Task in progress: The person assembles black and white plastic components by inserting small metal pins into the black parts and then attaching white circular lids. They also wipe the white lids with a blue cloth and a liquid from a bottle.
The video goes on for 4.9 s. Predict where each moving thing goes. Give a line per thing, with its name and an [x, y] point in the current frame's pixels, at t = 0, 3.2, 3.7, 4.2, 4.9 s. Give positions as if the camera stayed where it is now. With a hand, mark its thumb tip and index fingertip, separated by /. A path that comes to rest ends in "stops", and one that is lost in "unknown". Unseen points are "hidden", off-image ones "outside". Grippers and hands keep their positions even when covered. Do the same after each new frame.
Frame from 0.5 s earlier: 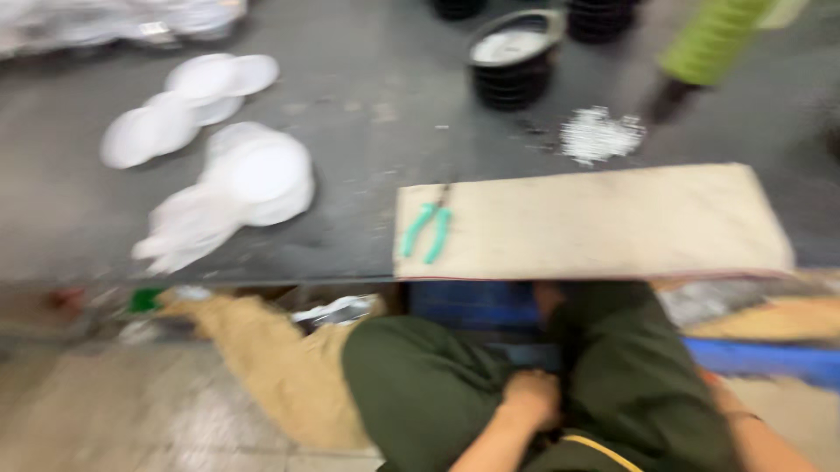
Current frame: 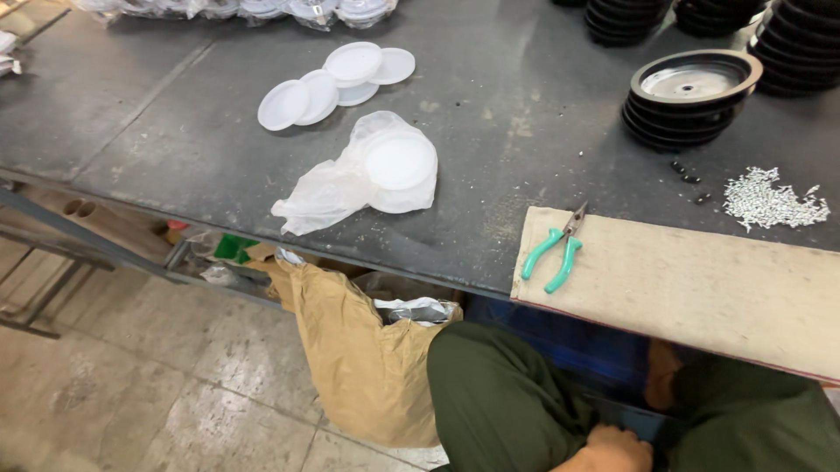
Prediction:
clear plastic bag: [352, 181] [352, 181] [352, 181] [352, 181] [473, 193]
right hand: [826, 401]/[803, 395] [797, 208]/[804, 207] [787, 211]/[788, 210] stops

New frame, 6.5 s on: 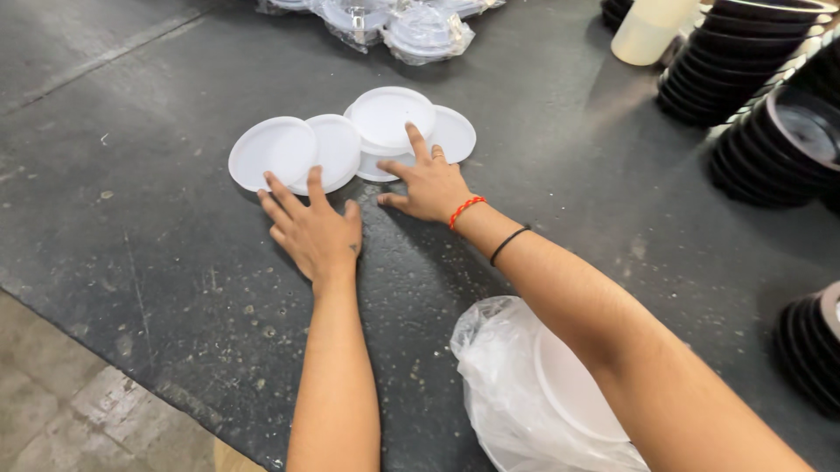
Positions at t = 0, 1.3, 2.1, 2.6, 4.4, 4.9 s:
bunch of overlapping white lids: [352, 142] [402, 247] [433, 269] stops
left hand: [353, 202]/[312, 162] [392, 289]/[363, 299] [368, 332]/[345, 344] [492, 443]/[485, 433] unknown
right hand: [372, 204]/[368, 154] [422, 328]/[442, 305] outside outside outside outside

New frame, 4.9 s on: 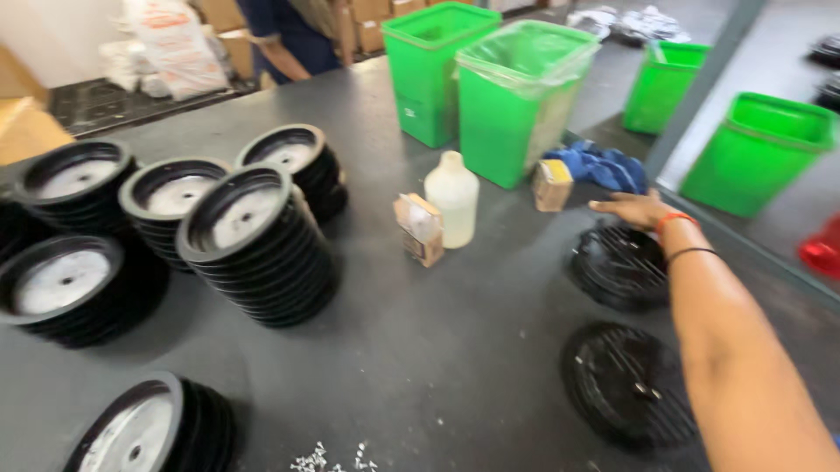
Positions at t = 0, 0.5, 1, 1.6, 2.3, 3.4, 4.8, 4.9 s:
blue cloth: [601, 167] [601, 167] [593, 259] outside outside outside outside outside
translucent plastic bottle: [451, 201] [451, 201] [451, 201] [451, 201] [451, 201] [451, 201] [522, 348] [519, 370]
right hand: [572, 200]/[594, 189] [580, 199]/[609, 199] [661, 261]/[657, 235] outside outside outside outside/[617, 462] [612, 468]/[617, 454]

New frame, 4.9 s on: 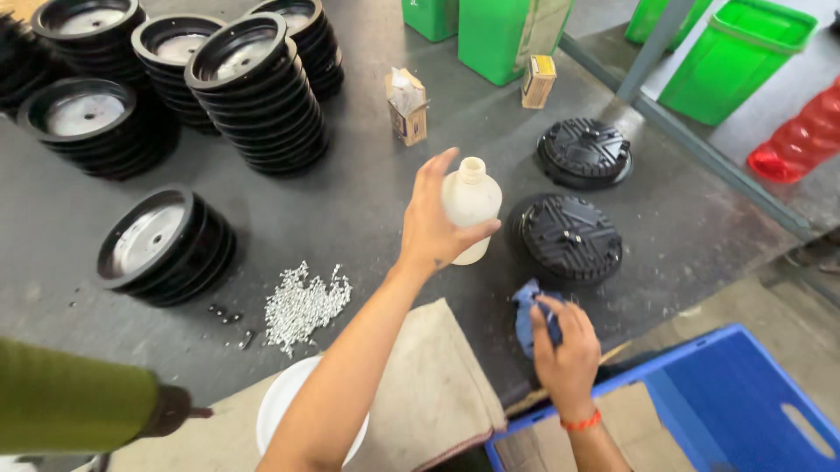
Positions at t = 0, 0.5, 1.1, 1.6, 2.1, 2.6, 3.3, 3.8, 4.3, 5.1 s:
white round lid: [291, 406] [291, 406] [291, 406] [291, 406] [291, 406] [306, 409] [290, 426] [266, 446] [292, 428] [291, 465]
blue cloth: [535, 319] [573, 345] [529, 386] [568, 348] [570, 293] [475, 330] [279, 391] [268, 397] [238, 402] [331, 436]
translucent plastic bottle: [469, 210] [486, 287] [456, 340] [502, 306] [462, 221] [437, 239] stops
left hand: [493, 225]/[449, 152] [468, 292]/[487, 244] [453, 335]/[511, 317] [475, 309]/[486, 241] [473, 250]/[436, 208] [352, 433]/[335, 426] [242, 428]/[287, 382] [207, 452]/[270, 393] [304, 443]/[293, 408] outside/[290, 468]
right hand: [539, 311]/[546, 302] [598, 330]/[582, 320] [555, 363]/[534, 356] [569, 339]/[557, 322] [561, 267]/[558, 261] [487, 302]/[471, 303] [274, 456]/[270, 381] outside/[261, 389] [225, 425]/[225, 398] [318, 363]/[315, 391]

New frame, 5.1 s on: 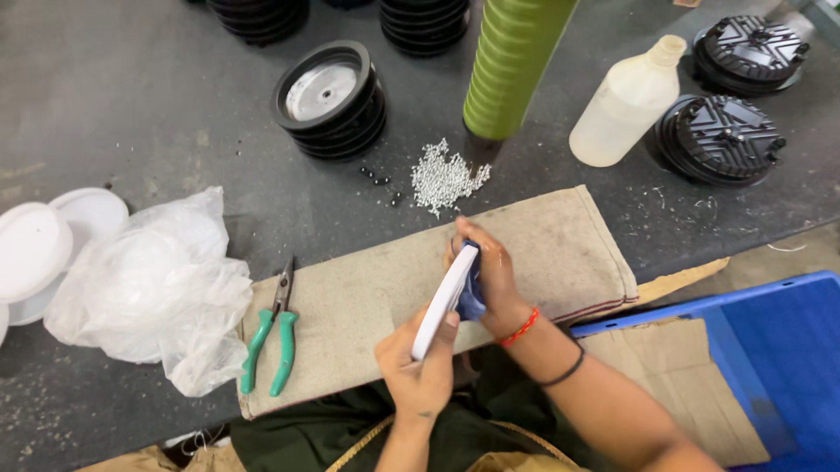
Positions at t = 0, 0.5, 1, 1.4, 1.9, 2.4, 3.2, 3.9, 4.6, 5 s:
white round lid: [445, 302] [421, 309] [444, 353] [422, 308] [397, 300] [396, 304] [270, 323] stops
white round lid: hidden hidden hidden [141, 268] [141, 268] [141, 268] [141, 268] [151, 268] [155, 258] [49, 211]
blue cloth: [471, 288] [474, 291] [411, 291] [408, 265] [425, 302] [429, 297] [319, 332] [457, 313] [638, 70] [648, 88]
translucent plastic bottle: [625, 104] [625, 104] [625, 104] [625, 104] [625, 104] [625, 104] [625, 104] [625, 104] [610, 120] [618, 119]
left hand: [443, 318]/[438, 307] [373, 302]/[422, 255] [387, 280]/[448, 253] [393, 283]/[416, 242] [353, 298]/[381, 242] [360, 303]/[379, 248] [71, 277]/[46, 269] [111, 272]/[95, 278] [149, 240]/[117, 245] [16, 206]/[17, 209]
right hand: [464, 226]/[458, 250] [470, 265]/[464, 272] [425, 289]/[421, 275] [429, 305]/[411, 271] [417, 380]/[416, 295] [426, 359]/[425, 290] [354, 339]/[312, 336] [461, 280]/[427, 282] [647, 54]/[653, 45] unknown

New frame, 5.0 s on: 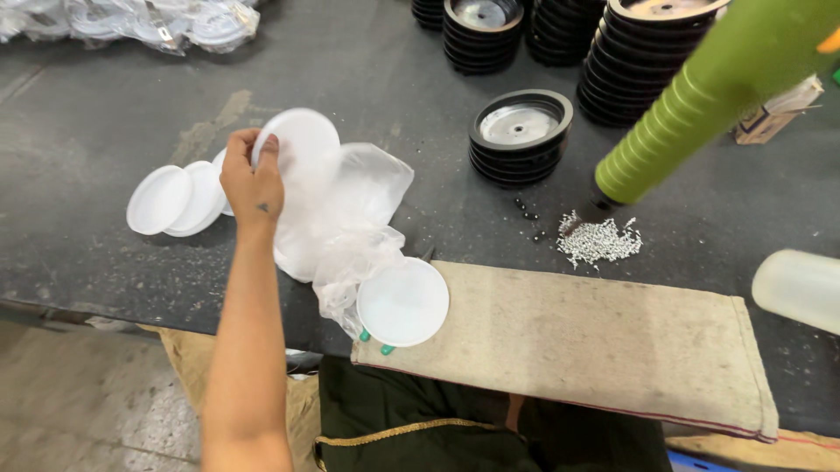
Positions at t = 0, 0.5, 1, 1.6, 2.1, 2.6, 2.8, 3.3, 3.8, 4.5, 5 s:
white round lid: [297, 148] [452, 279] [559, 328] [544, 333] [519, 327] [511, 334] [514, 331] [508, 335] [533, 398] [500, 309] [488, 310]
blue cloth: outside outside outside [508, 331] [515, 346] [514, 364] [490, 334] [513, 400] [579, 364] [497, 326] [518, 305]
translucent plastic bottle: [815, 251] [833, 253] outside stops
left hand: [273, 136]/[269, 139] [405, 269]/[400, 250] [532, 301]/[541, 278] [462, 299]/[523, 287] [457, 307]/[512, 277] [460, 313]/[498, 278] [460, 309]/[500, 278] [454, 305]/[508, 291] [483, 312]/[506, 317] [449, 284]/[491, 265] [434, 291]/[481, 276]

